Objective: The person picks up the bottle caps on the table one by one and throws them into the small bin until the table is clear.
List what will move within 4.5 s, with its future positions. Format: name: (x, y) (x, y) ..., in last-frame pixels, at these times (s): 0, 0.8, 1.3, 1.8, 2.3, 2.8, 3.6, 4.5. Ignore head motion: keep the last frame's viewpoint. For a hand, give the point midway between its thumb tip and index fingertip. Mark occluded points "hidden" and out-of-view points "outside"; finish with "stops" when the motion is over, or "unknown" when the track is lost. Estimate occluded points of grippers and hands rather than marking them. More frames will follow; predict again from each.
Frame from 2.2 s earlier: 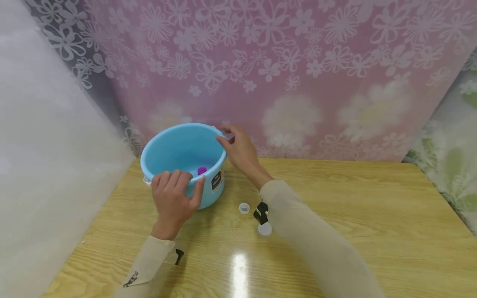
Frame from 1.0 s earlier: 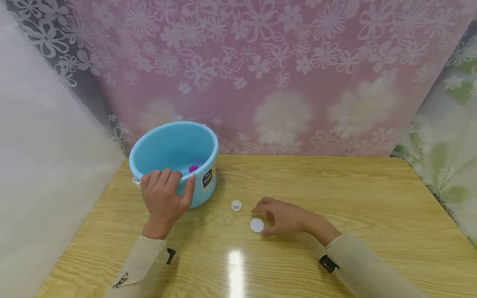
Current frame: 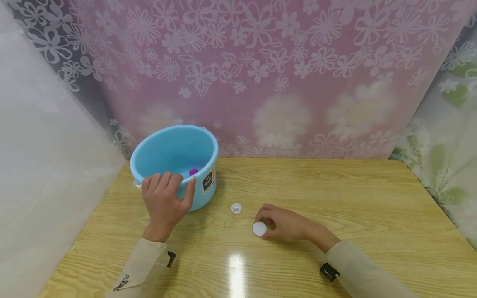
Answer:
plain white bottle cap: (259, 228) (253, 181) (239, 151) (221, 142) (212, 143) (211, 142) hidden hidden
right hand: (263, 230) (259, 184) (245, 152) (226, 144) (218, 143) (218, 143) (218, 142) (236, 178)

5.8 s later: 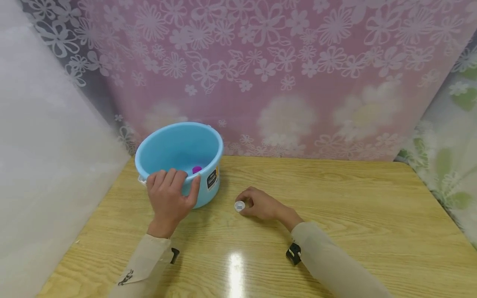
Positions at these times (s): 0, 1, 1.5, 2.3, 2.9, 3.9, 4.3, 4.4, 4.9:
small white bottle cap with printed code: (239, 206) (246, 175) (244, 148) (211, 126) (210, 129) (208, 130) (208, 131) (205, 132) hidden
right hand: (243, 206) (250, 175) (249, 148) (218, 128) stops

